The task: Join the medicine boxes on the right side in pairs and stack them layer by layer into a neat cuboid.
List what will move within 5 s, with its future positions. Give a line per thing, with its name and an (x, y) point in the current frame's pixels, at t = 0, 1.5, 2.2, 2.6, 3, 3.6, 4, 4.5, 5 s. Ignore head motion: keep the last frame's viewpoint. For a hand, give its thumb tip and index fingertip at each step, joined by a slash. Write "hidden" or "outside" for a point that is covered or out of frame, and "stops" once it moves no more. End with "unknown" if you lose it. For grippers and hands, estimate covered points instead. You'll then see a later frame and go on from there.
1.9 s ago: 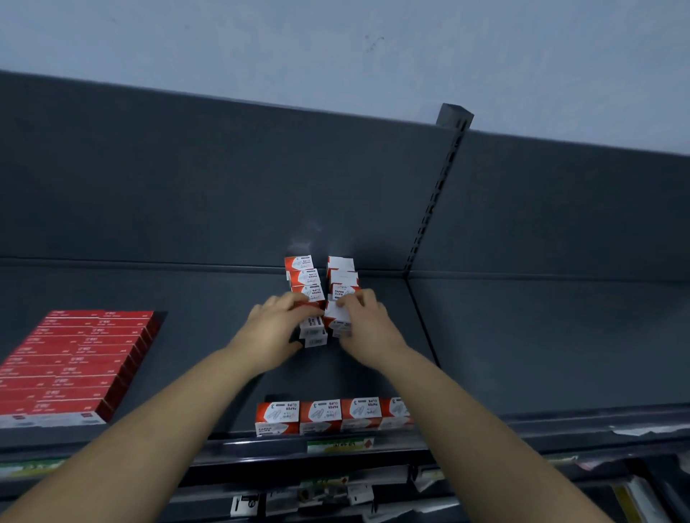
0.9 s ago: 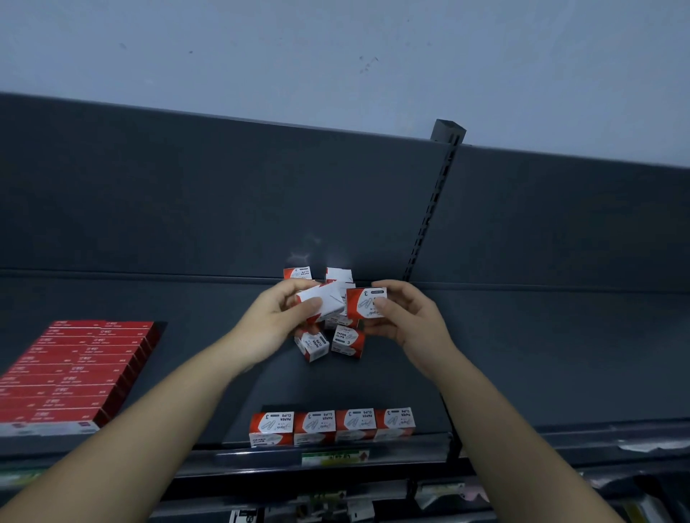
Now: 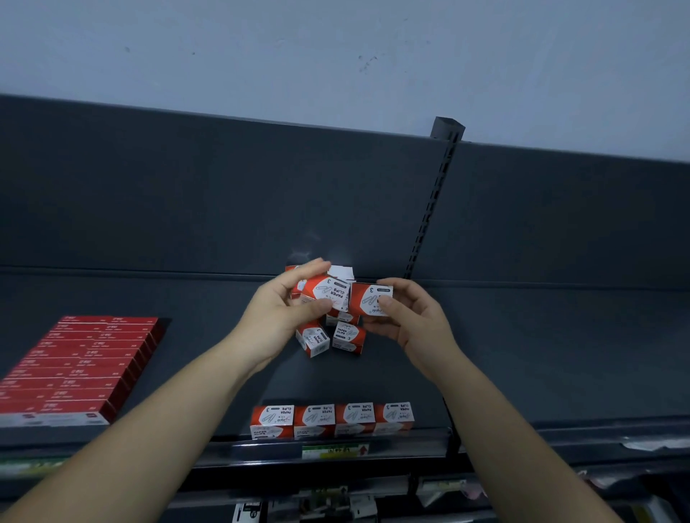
small red and white box: (326, 293) (327, 317) (309, 325) (296, 329) (297, 332) (296, 346) (284, 375) (277, 391) (275, 397)
small red and white box: (372, 300) (369, 312) (353, 325) (339, 327) (340, 332) (335, 347) (321, 376) (316, 387) (314, 394)
left hand: (328, 304)/(331, 268) (331, 296)/(343, 301) (317, 305)/(319, 313) (304, 305)/(308, 316) (306, 309)/(312, 321) (304, 336)/(308, 327) (290, 372)/(295, 363) (275, 380)/(285, 375) (274, 387)/(282, 385)
right hand: (379, 300)/(375, 288) (375, 310)/(372, 300) (356, 326)/(351, 305) (343, 325)/(344, 302) (341, 324)/(333, 313) (332, 343)/(329, 321) (313, 380)/(309, 360) (317, 377)/(309, 376) (314, 386)/(306, 385)

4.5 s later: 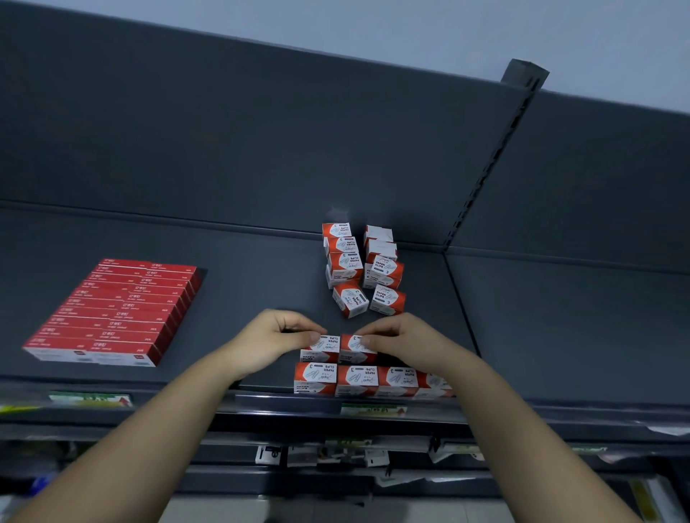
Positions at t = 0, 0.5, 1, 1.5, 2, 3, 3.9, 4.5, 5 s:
small red and white box: (350, 299) (350, 299) (350, 299) (350, 299) (352, 298) (385, 295) (405, 302) (405, 334) (395, 344)
small red and white box: (387, 301) (387, 301) (387, 301) (387, 301) (387, 300) (420, 295) (445, 301) (440, 331) (431, 344)
left hand: (317, 338)/(326, 333) (316, 344)/(323, 343) (317, 347)/(324, 346) (311, 298)/(318, 298) (363, 305)/(345, 292) (383, 285)/(391, 281) (404, 293)/(407, 286) (411, 336)/(413, 318) (401, 333)/(400, 331)
right hand: (359, 339)/(351, 337) (357, 347)/(348, 345) (357, 348)/(349, 347) (386, 314)/(378, 309) (380, 305)/(396, 298) (423, 295)/(417, 282) (457, 281)/(445, 279) (447, 318)/(440, 315) (438, 338)/(430, 330)

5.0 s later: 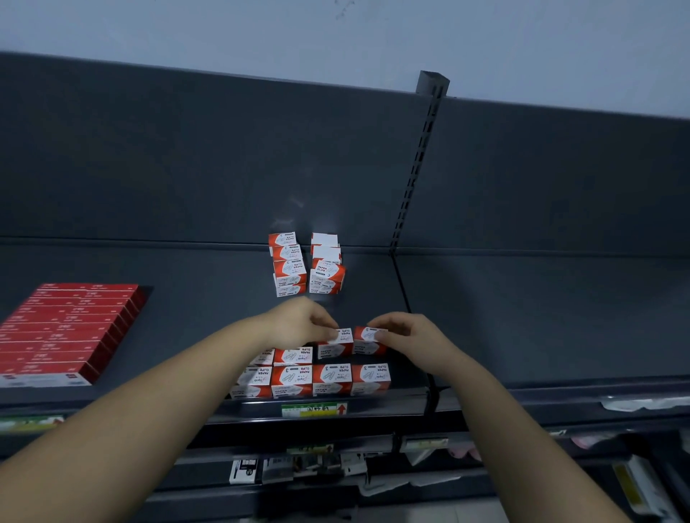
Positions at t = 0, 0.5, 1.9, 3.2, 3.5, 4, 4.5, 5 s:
small red and white box: (329, 271) (329, 271) (329, 271) (322, 277) (322, 276) (322, 284) (329, 262) (347, 257)
small red and white box: (325, 286) (325, 286) (325, 286) (320, 290) (319, 290) (318, 299) (308, 281) (307, 265)
left hand: (338, 332)/(340, 331) (335, 339)/(338, 345) (321, 320)/(330, 326) (288, 296)/(277, 281) (280, 300)/(271, 281) (264, 293)/(262, 293) (298, 272)/(304, 269) (290, 264)/(298, 254)
right hand: (375, 334)/(368, 327) (373, 342)/(366, 337) (371, 337)/(361, 341) (325, 296)/(334, 270) (326, 293)/(332, 268) (317, 302)/(331, 280) (325, 281)/(335, 264) (346, 268)/(349, 250)

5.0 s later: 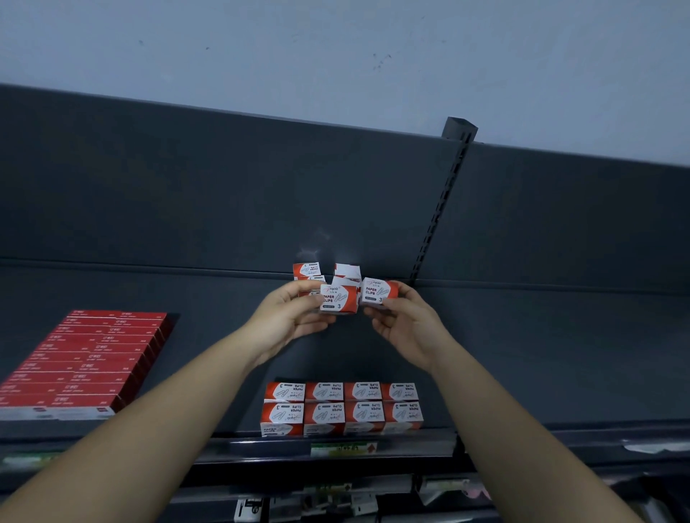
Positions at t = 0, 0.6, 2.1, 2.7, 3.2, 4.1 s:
small red and white box: (378, 292) (363, 300) (328, 356) (325, 370) stops
small red and white box: (339, 299) (326, 302) (291, 354) (290, 371) stops
left hand: (324, 298)/(330, 288) (312, 303)/(320, 289) (285, 335)/(297, 333) (287, 364)/(293, 364) (284, 371)/(291, 368) (305, 335)/(297, 311)
right hand: (378, 303)/(379, 285) (364, 301)/(361, 288) (337, 343)/(328, 343) (328, 363)/(327, 364) (327, 368)/(325, 368) (324, 301)/(324, 302)

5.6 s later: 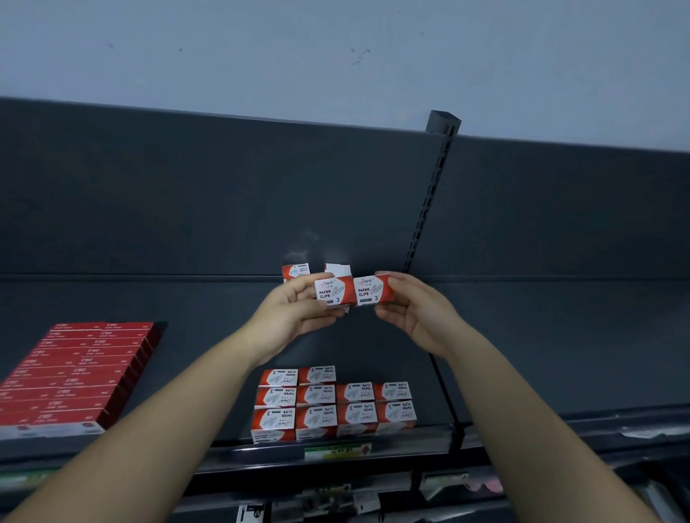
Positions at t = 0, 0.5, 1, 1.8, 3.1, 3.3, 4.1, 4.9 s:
small red and white box: (372, 290) (381, 292) (393, 297) (393, 357) (388, 371) stops
small red and white box: (334, 291) (342, 296) (353, 303) (359, 360) (352, 373) stops
left hand: (328, 306)/(337, 280) (329, 316)/(344, 282) (340, 292)/(351, 284) (358, 373)/(367, 354) (353, 366)/(349, 373) (352, 369)/(350, 375) (319, 324)/(331, 312) (282, 309)/(296, 282)
right hand: (386, 280)/(373, 277) (396, 283)/(382, 277) (408, 288)/(392, 281) (388, 361)/(395, 347) (389, 367)/(382, 364) (387, 371)/(382, 368) (382, 334)/(376, 333) (345, 313)/(341, 286)

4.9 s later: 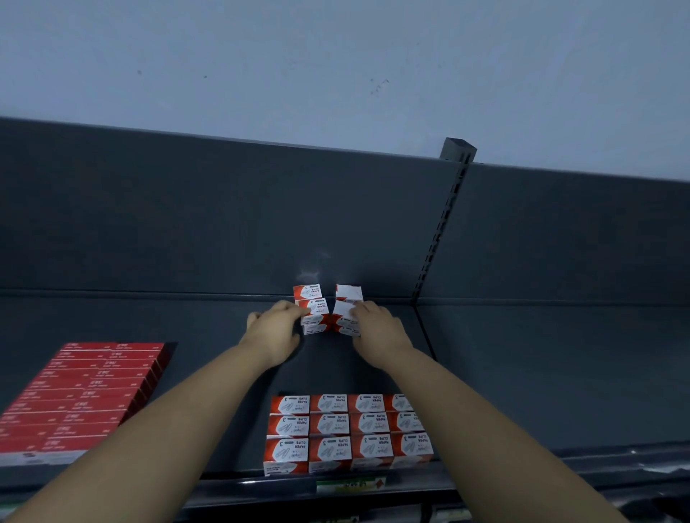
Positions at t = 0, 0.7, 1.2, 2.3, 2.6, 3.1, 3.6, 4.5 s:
small red and white box: (313, 307) (316, 319) (317, 307) (332, 325) (322, 327) (315, 319) (304, 327) (296, 368)
small red and white box: (345, 310) (352, 309) (359, 322) (367, 331) (360, 332) (354, 324) (340, 332) (328, 368)
left hand: (294, 331)/(307, 303) (309, 335)/(312, 308) (338, 329)/(337, 301) (318, 335)/(335, 306) (314, 333)/(327, 310) (299, 325)/(314, 298) (293, 320)/(310, 316) (291, 358)/(300, 354)
right hand: (356, 336)/(352, 308) (360, 313)/(359, 309) (376, 308)/(361, 315) (376, 324)/(366, 318) (371, 323)/(360, 315) (365, 317)/(354, 309) (348, 324)/(340, 314) (332, 356)/(329, 353)

